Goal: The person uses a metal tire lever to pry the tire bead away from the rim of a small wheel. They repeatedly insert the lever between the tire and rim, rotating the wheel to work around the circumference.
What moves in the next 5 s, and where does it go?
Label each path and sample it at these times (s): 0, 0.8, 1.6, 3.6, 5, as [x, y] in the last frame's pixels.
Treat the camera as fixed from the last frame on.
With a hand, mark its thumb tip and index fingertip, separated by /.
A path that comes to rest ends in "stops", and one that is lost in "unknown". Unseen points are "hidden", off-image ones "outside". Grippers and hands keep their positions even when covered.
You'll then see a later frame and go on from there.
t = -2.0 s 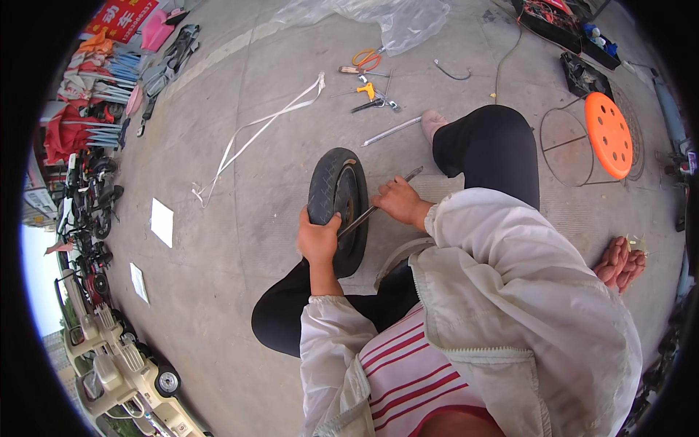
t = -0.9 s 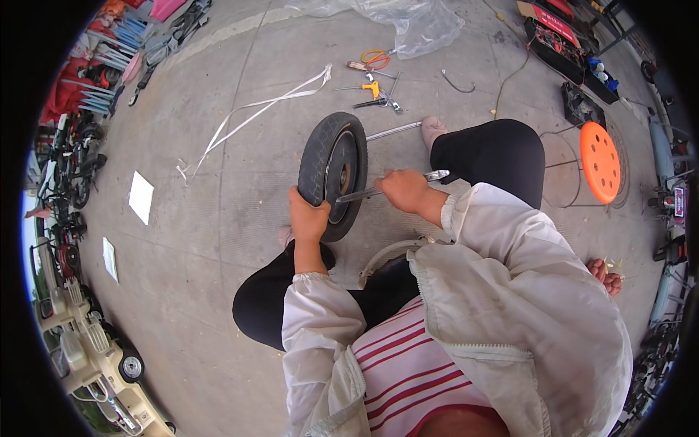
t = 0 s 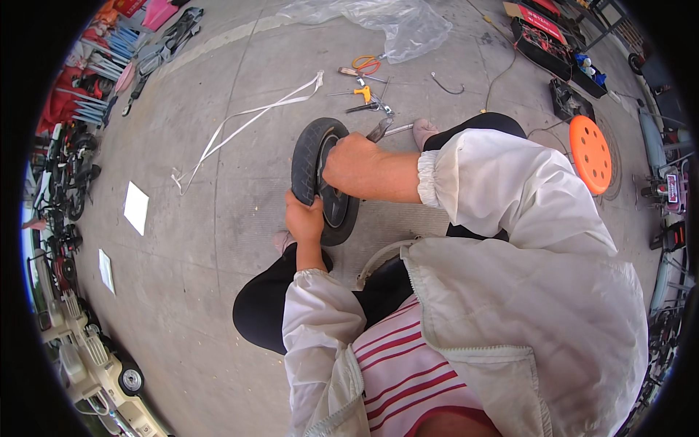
small spoked wheel with black tire: [322, 179] [320, 180] [320, 179] [320, 179] [320, 193]
flat metal tire lever: [355, 151] [356, 162] [366, 172] [353, 200] [378, 214]
left hand: [317, 196]/[296, 190] [311, 197]/[291, 191] [310, 198]/[287, 187] [316, 198]/[289, 188] [302, 201]/[277, 199]
right hand: [354, 182]/[353, 176] [352, 176]/[338, 170] [364, 179]/[342, 175] [355, 206]/[354, 201] [367, 216]/[380, 218]

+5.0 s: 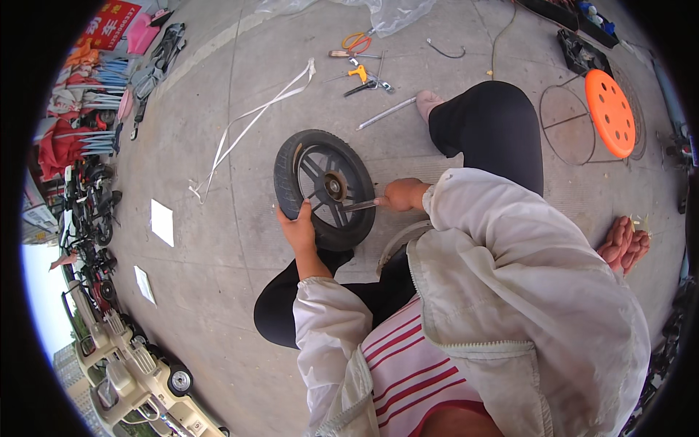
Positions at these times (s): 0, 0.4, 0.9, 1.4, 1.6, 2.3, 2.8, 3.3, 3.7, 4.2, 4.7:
flat metal tire lever: [388, 200] [392, 189] [376, 189] [364, 171] [372, 167] [372, 166] [356, 189] [358, 198] [358, 189] [363, 155] [369, 171]
left hand: [307, 200]/[284, 200] [310, 202]/[289, 200] [308, 200]/[303, 206] [315, 207]/[295, 210] [315, 210]/[296, 212] [330, 215]/[302, 213] [335, 222]/[305, 212] [345, 219]/[312, 204] [342, 219]/[309, 205] [335, 219]/[306, 206] [322, 216]/[303, 216]
right hand: [377, 204]/[391, 203] [387, 192]/[403, 192] [375, 192]/[385, 190] [363, 178]/[369, 179] [364, 169]/[368, 177] [359, 172]/[359, 180] [354, 198]/[359, 191] [357, 206]/[358, 199] [357, 196]/[363, 196] [358, 147]/[354, 159] [368, 158]/[361, 167]

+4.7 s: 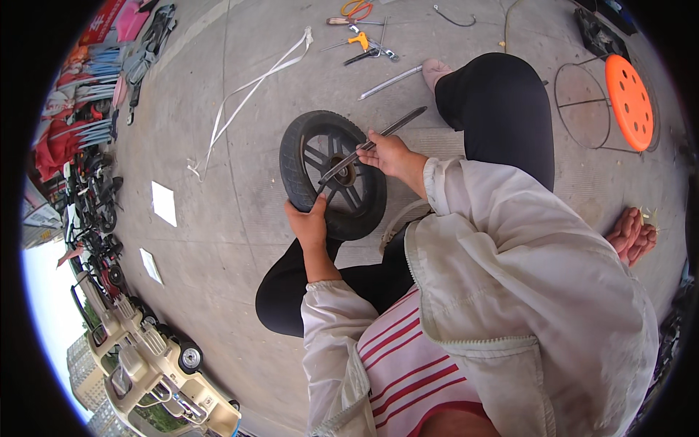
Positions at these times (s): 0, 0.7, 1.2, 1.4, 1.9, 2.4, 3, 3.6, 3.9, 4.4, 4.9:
small spoked wheel with black tire: [333, 174] [342, 171] [343, 169] [339, 170] [332, 164] [331, 173] [330, 171] [338, 157] [335, 173] stops
flat metal tire lever: [371, 144] [369, 166] [360, 167] [367, 152] [338, 170] [339, 202] [347, 185] [326, 187] [316, 188] [380, 177] [390, 159]
left hand: [321, 194]/[301, 194] [348, 204]/[313, 196] [347, 205]/[312, 200] [337, 201]/[308, 203] [331, 190]/[309, 190] [324, 194]/[313, 192] [326, 189]/[310, 190] [336, 182]/[320, 185] [332, 184]/[312, 180] [325, 189]/[307, 185] [322, 191]/[303, 187]
right hand: [370, 130]/[363, 140] [370, 152]/[362, 161] [357, 160]/[351, 166] [359, 142]/[358, 155] [326, 174]/[331, 170] [328, 213]/[334, 205] [343, 198]/[347, 178] [285, 281]/[302, 249] [301, 177]/[335, 179] [406, 188]/[415, 171] [387, 165]/[395, 153]

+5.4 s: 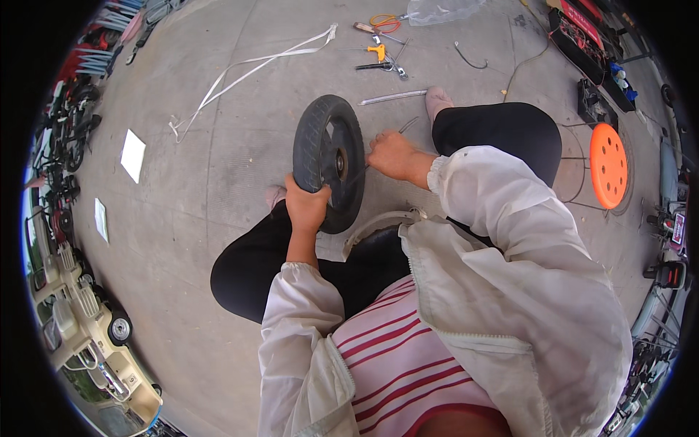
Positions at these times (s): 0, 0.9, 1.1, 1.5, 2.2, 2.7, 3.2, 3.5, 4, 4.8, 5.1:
small spoked wheel with black tire: [330, 162] [329, 159] [329, 159] [331, 159] [326, 158] [329, 158] [326, 157] [323, 154] [322, 132] [326, 142] [325, 142]
flat metal tire lever: [376, 157] [357, 156] [357, 158] [346, 159] [360, 156] [363, 154] [374, 163] [361, 197] [373, 167] [375, 160] [378, 156]
left hand: [325, 185]/[302, 174] [330, 187]/[306, 173] [330, 187]/[306, 173] [331, 187]/[306, 172] [317, 183]/[298, 173] [317, 181]/[299, 172] [313, 175]/[294, 167] [306, 158]/[290, 156] [332, 157]/[308, 150] [312, 161]/[287, 145] [307, 159]/[285, 144]
right hand: [378, 161]/[379, 160] [365, 170]/[367, 166] [363, 170]/[365, 167] [355, 176]/[358, 170] [359, 168]/[361, 169] [360, 168]/[358, 170] [374, 171]/[367, 172] [382, 207]/[380, 201] [390, 180]/[384, 177] [380, 170]/[384, 166] [378, 165]/[383, 160]

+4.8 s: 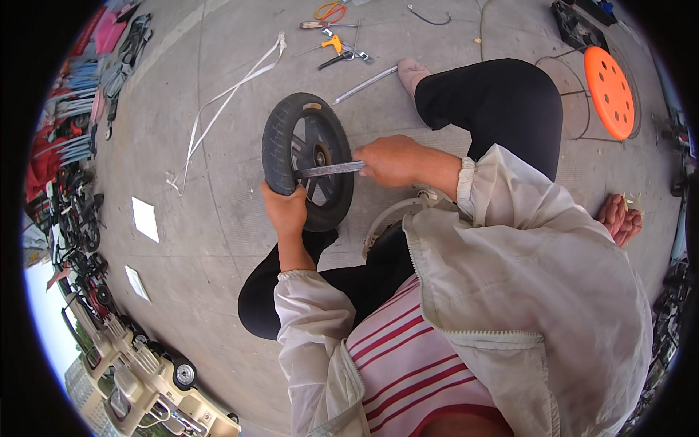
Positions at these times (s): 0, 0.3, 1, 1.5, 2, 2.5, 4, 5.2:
flat metal tire lever: [358, 166] [361, 159] [356, 160] [334, 166] [334, 161] [340, 153] [368, 220] [356, 208]
left hand: [300, 185]/[272, 176] [295, 183]/[271, 175] [316, 189]/[289, 178] [316, 191]/[289, 180] [308, 191]/[281, 182] [300, 192]/[276, 182] [286, 167]/[260, 167] [280, 176]/[257, 178]
right hand: [366, 175]/[370, 168] [363, 169]/[369, 161] [361, 162]/[364, 161] [345, 169]/[347, 163] [344, 170]/[347, 165] [343, 163]/[343, 164] [376, 232]/[377, 225] [365, 217]/[366, 216]

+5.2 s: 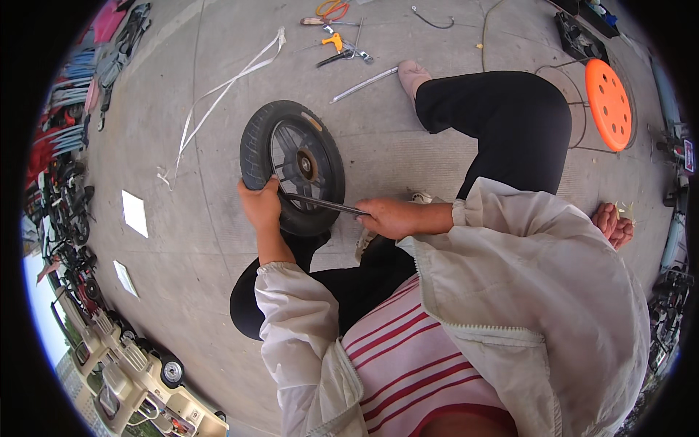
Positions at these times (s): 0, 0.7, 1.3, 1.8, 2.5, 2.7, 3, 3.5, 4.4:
flat metal tire lever: [352, 211] [348, 160] [326, 167] [344, 162] [372, 211] [370, 225] [373, 218] [362, 203] [365, 187]
left hand: [274, 175]/[251, 176] [296, 184]/[266, 184] [295, 186]/[266, 187] [291, 183]/[261, 183] [278, 178]/[252, 178] [276, 175]/[250, 178] [260, 171]/[239, 176] [286, 185]/[255, 187] [277, 179]/[246, 184]
right hand: [361, 220]/[362, 219] [353, 164]/[354, 159] [332, 177]/[335, 175] [348, 168]/[347, 171] [379, 221]/[376, 212] [382, 234]/[381, 227] [385, 230]/[386, 224] [366, 214]/[373, 209] [373, 193]/[376, 190]

